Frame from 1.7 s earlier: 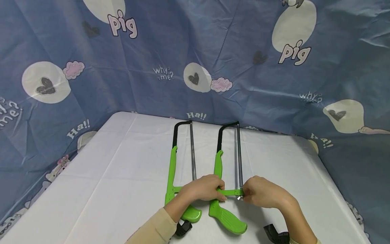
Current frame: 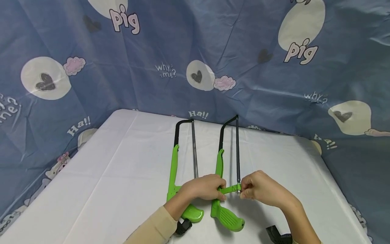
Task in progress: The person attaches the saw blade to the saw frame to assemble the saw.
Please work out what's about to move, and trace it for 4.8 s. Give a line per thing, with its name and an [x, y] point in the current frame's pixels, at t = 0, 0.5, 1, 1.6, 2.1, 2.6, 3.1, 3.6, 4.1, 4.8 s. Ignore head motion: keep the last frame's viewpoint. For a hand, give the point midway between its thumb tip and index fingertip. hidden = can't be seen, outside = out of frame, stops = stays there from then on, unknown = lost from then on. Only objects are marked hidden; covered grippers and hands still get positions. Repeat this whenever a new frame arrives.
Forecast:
right hand: [238, 197] [235, 197] [234, 199] [237, 197] [230, 196] [230, 196] [232, 196] [234, 196] stops

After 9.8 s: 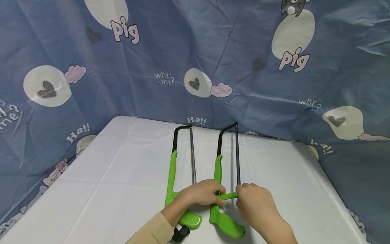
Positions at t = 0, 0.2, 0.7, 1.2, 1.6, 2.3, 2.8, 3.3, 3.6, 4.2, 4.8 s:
right hand: [236, 202] [236, 202] [239, 201] [238, 203] [237, 205] [235, 196] [232, 196] stops

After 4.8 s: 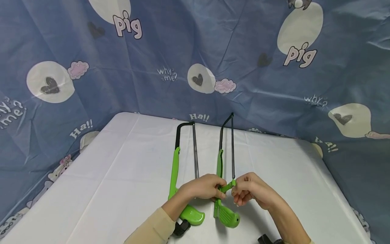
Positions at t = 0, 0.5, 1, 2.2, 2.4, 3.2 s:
right hand: [233, 194] [230, 194] [235, 196] [242, 204] stops

